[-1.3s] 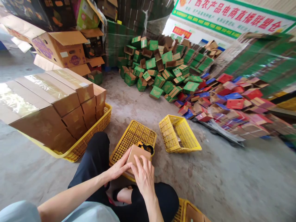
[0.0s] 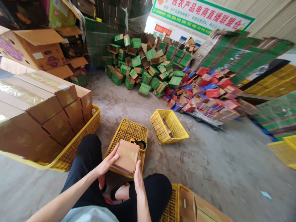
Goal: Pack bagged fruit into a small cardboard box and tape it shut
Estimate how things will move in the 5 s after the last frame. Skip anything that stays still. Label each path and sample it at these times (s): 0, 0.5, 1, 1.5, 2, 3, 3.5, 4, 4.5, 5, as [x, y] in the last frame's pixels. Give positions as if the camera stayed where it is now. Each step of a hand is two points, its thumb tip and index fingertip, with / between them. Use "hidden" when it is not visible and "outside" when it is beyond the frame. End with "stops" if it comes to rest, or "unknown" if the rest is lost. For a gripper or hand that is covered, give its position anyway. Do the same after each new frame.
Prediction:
small brown cardboard box: [126, 157] [116, 155] [128, 158] [127, 160] [127, 159] [128, 160] [127, 159] [125, 161] stops
left hand: [118, 154]/[117, 143] [103, 147]/[106, 145] [111, 148]/[113, 148] [118, 158]/[118, 148] [118, 157]/[119, 147] [111, 155]/[116, 148] [115, 157]/[117, 148] [127, 176]/[127, 161] [119, 172]/[123, 160] [119, 172]/[124, 161]

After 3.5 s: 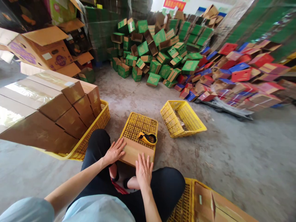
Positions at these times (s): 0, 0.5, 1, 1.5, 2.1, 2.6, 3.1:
left hand: [124, 152]/[126, 143] [137, 171]/[137, 156] [129, 167]/[132, 155] [130, 166]/[133, 155] [130, 167]/[134, 156] [131, 168]/[135, 156] [144, 170]/[146, 157]
right hand: [138, 162]/[139, 154] [141, 164]/[146, 157] [130, 170]/[136, 160] [130, 167]/[135, 159] [142, 161]/[149, 154] [151, 158]/[152, 156] [149, 158]/[148, 157]

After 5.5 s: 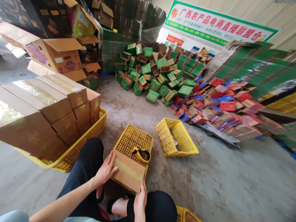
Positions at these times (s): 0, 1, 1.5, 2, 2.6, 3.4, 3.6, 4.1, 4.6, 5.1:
small brown cardboard box: [127, 171] [128, 170] [128, 171] [127, 171] [127, 171] [135, 172] [129, 168] [130, 165] [130, 167] [130, 168]
left hand: [116, 167]/[115, 154] [117, 167]/[115, 153] [115, 159]/[115, 153] [114, 156]/[115, 152] [117, 162]/[115, 151] [124, 158]/[128, 156] [117, 158]/[122, 149] [118, 173]/[124, 160] [121, 175]/[127, 162] [128, 185]/[134, 167]

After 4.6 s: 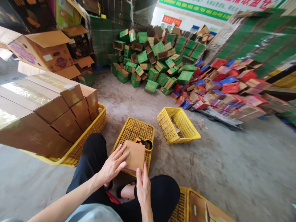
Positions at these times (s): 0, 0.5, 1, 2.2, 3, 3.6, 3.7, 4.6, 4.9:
left hand: [125, 164]/[129, 152] [132, 173]/[136, 157] [126, 165]/[128, 149] [126, 170]/[126, 147] stops
right hand: [139, 169]/[143, 161] [137, 168]/[143, 160] [141, 159]/[142, 153] [134, 156]/[137, 154] [130, 153]/[136, 153] [130, 154]/[135, 153] [129, 154]/[136, 153] [129, 153]/[135, 151] [125, 151]/[131, 150]

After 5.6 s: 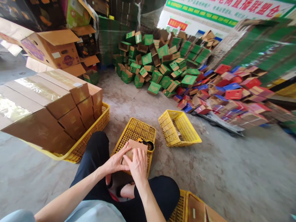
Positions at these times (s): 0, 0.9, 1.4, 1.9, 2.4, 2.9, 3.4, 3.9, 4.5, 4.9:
left hand: [129, 170]/[131, 147] [135, 174]/[138, 155] stops
right hand: [126, 155]/[131, 150] [139, 169]/[147, 159] [134, 153]/[135, 147] [142, 154]/[138, 150] [139, 151]/[136, 147] [140, 152]/[135, 145] [138, 154]/[132, 147] [147, 158]/[139, 149] [140, 146]/[141, 150] [142, 149]/[142, 150]

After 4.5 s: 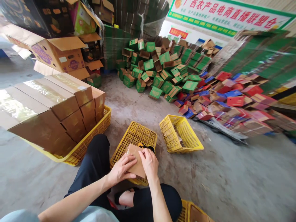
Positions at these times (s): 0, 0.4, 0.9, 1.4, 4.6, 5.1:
small brown cardboard box: [136, 160] [136, 160] [137, 160] [136, 160] [132, 168] [133, 167]
left hand: [134, 178]/[137, 160] [134, 177]/[137, 159] [136, 178]/[138, 160] [136, 177]/[137, 160] [120, 163]/[117, 153] [118, 165]/[118, 154]

